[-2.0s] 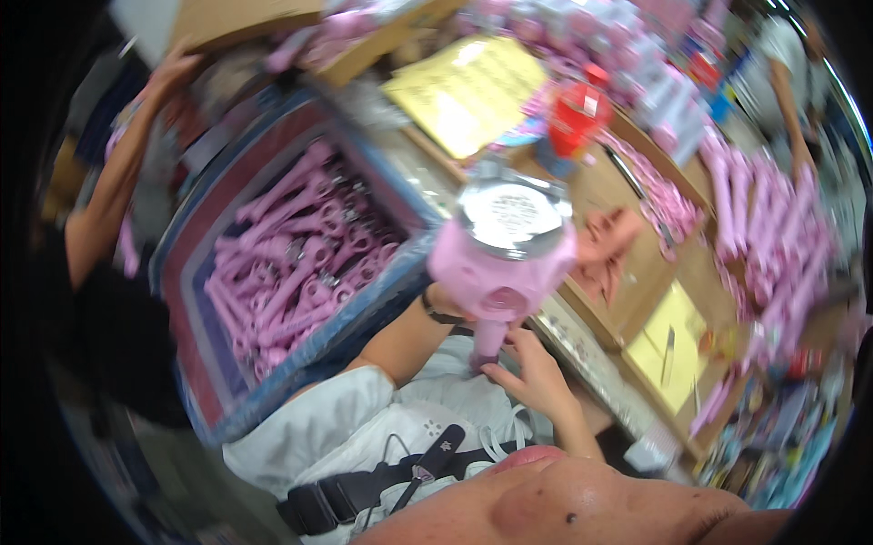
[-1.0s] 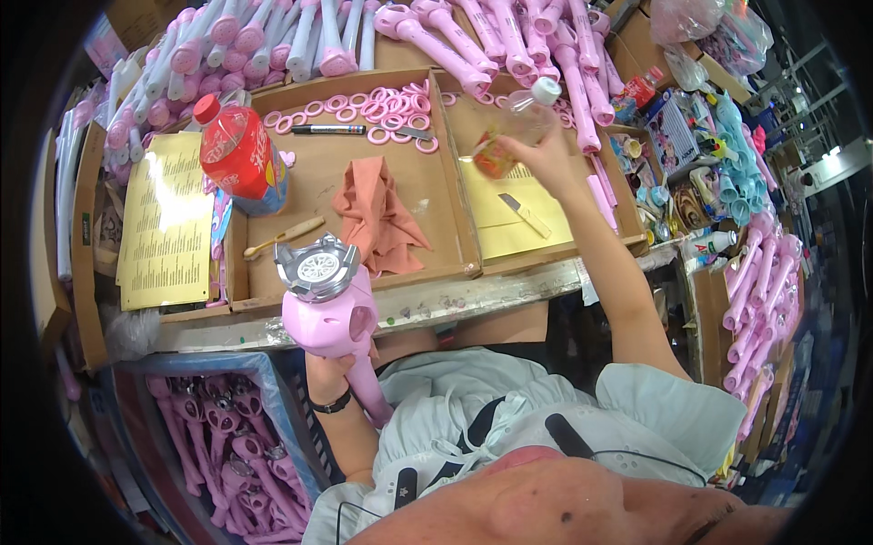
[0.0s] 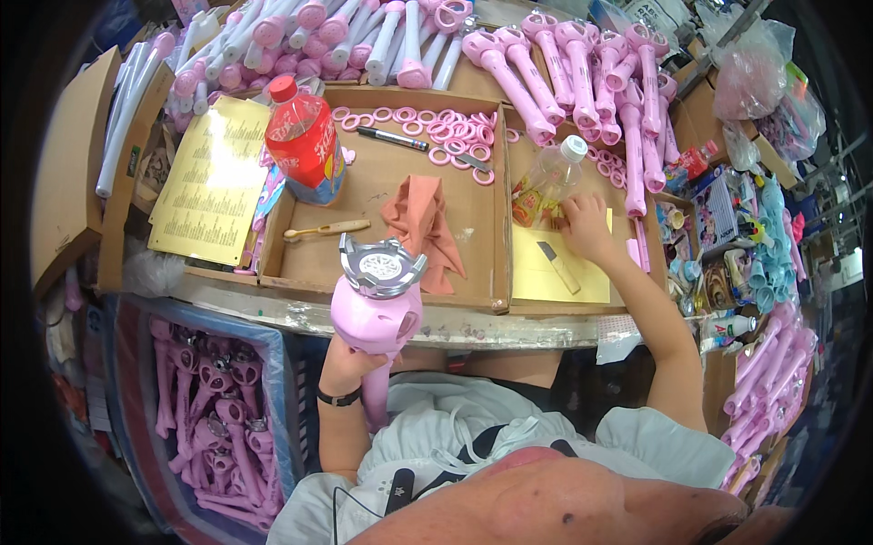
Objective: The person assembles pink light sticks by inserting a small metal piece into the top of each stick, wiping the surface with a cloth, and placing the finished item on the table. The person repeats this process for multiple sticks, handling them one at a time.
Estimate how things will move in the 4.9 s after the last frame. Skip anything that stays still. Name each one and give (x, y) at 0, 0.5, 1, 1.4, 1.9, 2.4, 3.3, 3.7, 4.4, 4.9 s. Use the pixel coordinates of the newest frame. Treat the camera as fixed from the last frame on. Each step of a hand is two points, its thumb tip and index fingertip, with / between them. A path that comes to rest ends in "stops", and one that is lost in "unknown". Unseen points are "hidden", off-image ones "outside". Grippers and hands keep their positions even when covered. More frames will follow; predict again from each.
pink light stick with silver crown: (375, 331) (371, 332) (350, 343) (348, 354) (358, 322) (375, 362) (377, 357) (377, 356) (377, 358) (375, 368)
clear printed label sticker: hidden hidden hidden (565, 214) (536, 249) (472, 322) (466, 325) (466, 327) (465, 327) (454, 329)
left hand: (383, 358)/(385, 317) (379, 359)/(381, 315) (345, 375)/(362, 316) (238, 434)/(235, 318) (277, 364)/(303, 296) (337, 409)/(321, 312) (326, 406)/(309, 314) (327, 405)/(309, 313) (324, 412)/(306, 315) (344, 439)/(295, 330)
right hand: (560, 220)/(561, 202) (564, 221)/(561, 205) (562, 220)/(565, 211) (568, 210)/(571, 204) (634, 188)/(633, 188) (498, 316)/(509, 307) (489, 322)/(501, 313) (488, 319)/(501, 315) (486, 322)/(498, 316) (473, 322)/(517, 280)

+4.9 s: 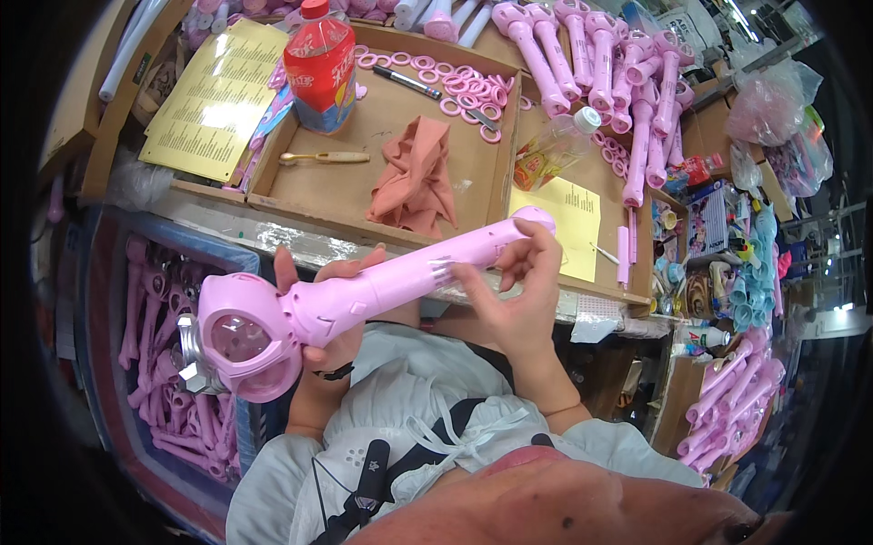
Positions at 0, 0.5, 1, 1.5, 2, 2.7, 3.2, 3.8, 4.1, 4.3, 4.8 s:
pink light stick with silver crown: (355, 297) (329, 216) (411, 139) (411, 158) (420, 163) (428, 171) (413, 182) (416, 197) (421, 198) (422, 197) (422, 224)
clear printed label sticker: (442, 271) (433, 280) (431, 214) (433, 235) (434, 241) hidden hidden hidden hidden hidden hidden
left hand: (310, 371)/(277, 246) (252, 215)/(324, 134) (404, 176)/(406, 143) (404, 191)/(445, 190) (450, 242)/(452, 192) (447, 225)/(449, 212) (410, 202)/(434, 186) (430, 233)/(433, 196) (435, 239)/(436, 197) (445, 237)/(434, 197) (352, 165)/(357, 131)
right hand: (463, 267)/(513, 232) (459, 319)/(453, 275) (420, 274)/(441, 248) (420, 309)/(429, 279) (419, 314)/(428, 284) (423, 319)/(437, 286) (424, 318)/(449, 285) (424, 343)/(424, 305) (427, 345)/(426, 306) (423, 336)/(428, 302) (443, 363)/(431, 343)

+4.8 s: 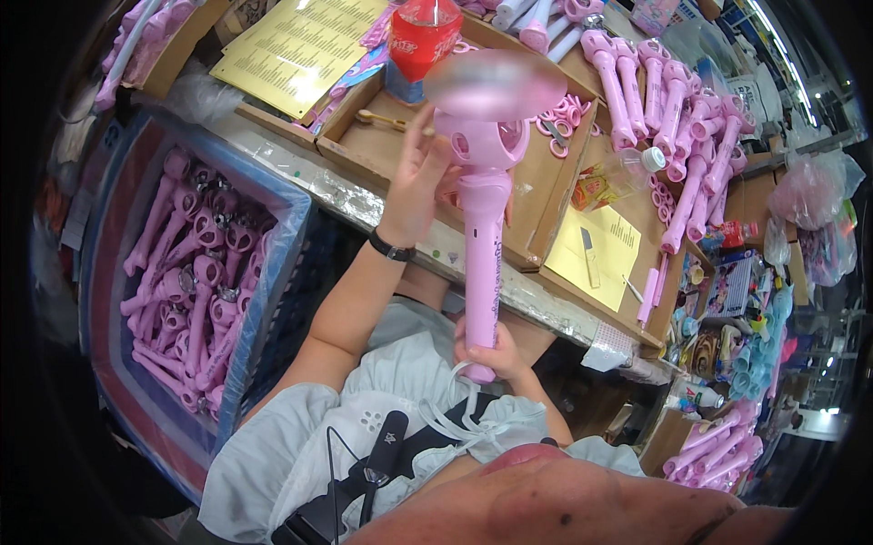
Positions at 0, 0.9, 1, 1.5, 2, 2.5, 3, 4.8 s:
pink light stick with silver crown: (486, 211) (489, 200) (492, 183) (467, 191) (463, 190) (715, 94) (626, 45) hidden
salmon cloth: (454, 176) (454, 176) (454, 176) (454, 176) (454, 176) (454, 176) (454, 176) (554, 141)
left hand: (441, 136)/(447, 108) (420, 132)/(418, 104) (426, 136)/(412, 102) (457, 143)/(406, 104) (435, 144)/(409, 113) (396, 166)/(391, 136) (229, 295)/(229, 291) (246, 265)/(241, 244)
right hand: (462, 350)/(455, 328) (474, 337)/(474, 311) (471, 317)/(486, 293) (480, 305)/(504, 284) (482, 310)/(501, 287) (678, 151)/(682, 146) (626, 92)/(629, 86) (560, 126)/(555, 112)

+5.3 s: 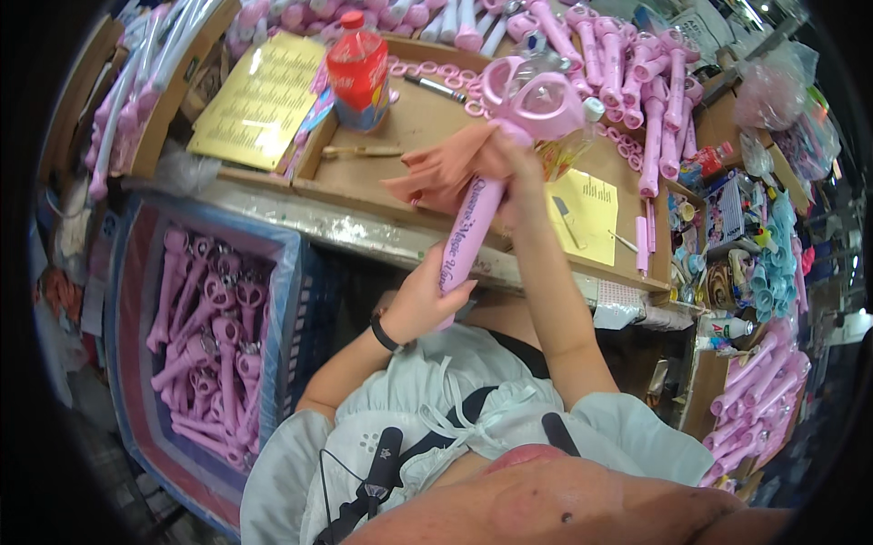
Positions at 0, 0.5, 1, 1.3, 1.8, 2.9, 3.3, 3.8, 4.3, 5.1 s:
pink light stick with silver crown: (491, 184) (454, 151) (368, 183) (324, 200) (270, 236) (419, 245) (398, 254) (410, 241) (406, 238) (397, 241)
salmon cloth: (450, 166) (397, 235) (440, 222) (444, 251) (467, 227) (457, 240) (433, 264) (440, 225) (435, 215) (397, 200)
left hand: (469, 287)/(456, 244) (358, 244)/(385, 218) (313, 158)/(361, 136) (242, 216)/(291, 152) (224, 228)/(295, 173) (423, 256)/(411, 232) (411, 222)/(409, 197) (399, 203)/(414, 194) (376, 228)/(387, 210) (368, 225)/(370, 194)
right hand: (499, 133)/(487, 126) (407, 237)/(418, 211) (429, 291)/(442, 237) (457, 244)/(453, 227) (500, 188)/(479, 189) (460, 177)/(472, 129) (441, 202)/(457, 137) (429, 202)/(484, 163) (417, 200)/(475, 145) (445, 165)/(463, 125)

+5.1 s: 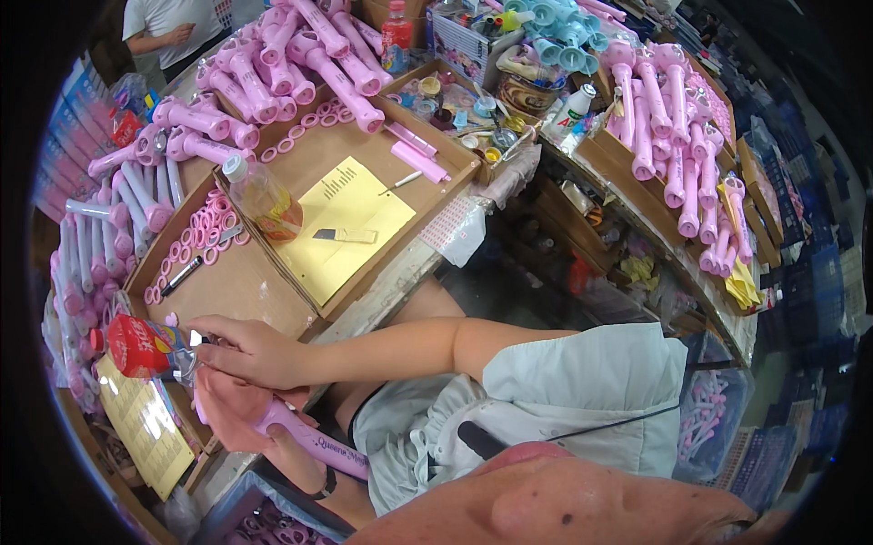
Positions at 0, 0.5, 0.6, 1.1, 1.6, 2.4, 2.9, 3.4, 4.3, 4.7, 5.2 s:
pink light stick with silver crown: (273, 420) (270, 415) (267, 411) (250, 438) (262, 449) (282, 409) (284, 397) (286, 405) (277, 410) (267, 413) (265, 410)
salmon cloth: (235, 409) (235, 392) (239, 399) (206, 364) (179, 396) stops
small metal tool with white tip: (404, 181) (404, 181) (404, 181) (404, 181) (367, 231) (280, 372) (262, 318) (273, 342) (285, 366) (289, 366) hidden
left hand: (254, 429)/(236, 401) (240, 433)/(215, 399) (246, 443)/(230, 395) (221, 469)/(229, 412) (233, 472)/(227, 427) (236, 400)/(243, 374) (251, 394)/(223, 385) (237, 399)/(262, 367) (248, 400)/(247, 383) (267, 400)/(236, 393) (275, 401)/(240, 395)
right hand: (213, 367)/(193, 320) (220, 342)/(208, 318) (222, 338)/(209, 321) (189, 326)/(177, 293) (383, 179)/(381, 169) (298, 351)/(281, 353) (276, 310)/(264, 304) (290, 331)/(278, 322) (300, 365)/(292, 354) (298, 355)/(298, 353) (305, 367)/(303, 359)

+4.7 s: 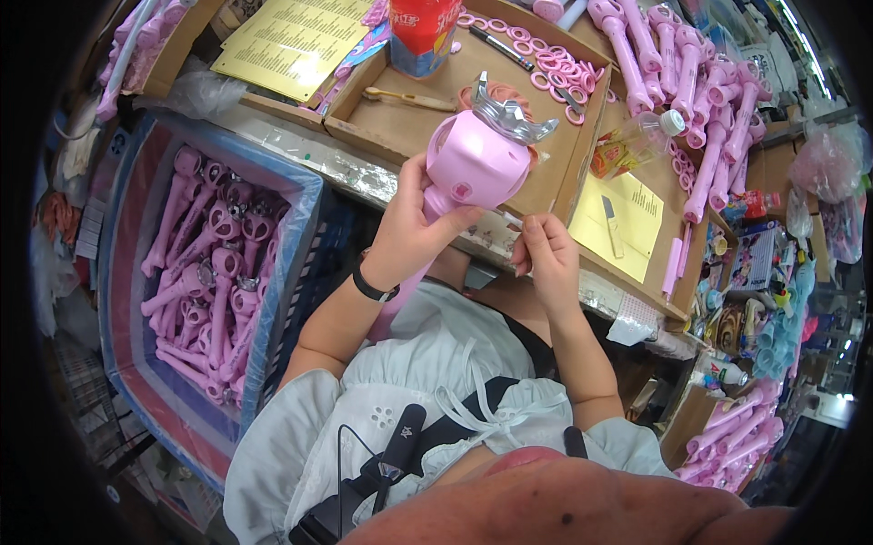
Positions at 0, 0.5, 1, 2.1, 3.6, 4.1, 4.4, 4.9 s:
pink light stick with silver crown: (447, 204) (447, 200) (458, 204) (468, 214) (462, 206) (462, 203) (479, 222) (470, 209)
small metal tool with white tip: (514, 222) hidden hidden hidden (497, 240) (494, 240) hidden hidden
left hand: (475, 208)/(449, 157) (475, 216)/(446, 162) (481, 230)/(448, 164) (470, 254)/(445, 176) (478, 243)/(445, 171) (476, 241)/(445, 170) (483, 263)/(459, 183) (475, 247)/(446, 175)
right hand: (523, 226)/(518, 222) (508, 234)/(515, 230) (509, 224)/(508, 236) (504, 243)/(499, 243) (505, 241)/(503, 241) (503, 246)/(507, 236) (514, 248)/(509, 254) (503, 243)/(503, 238)

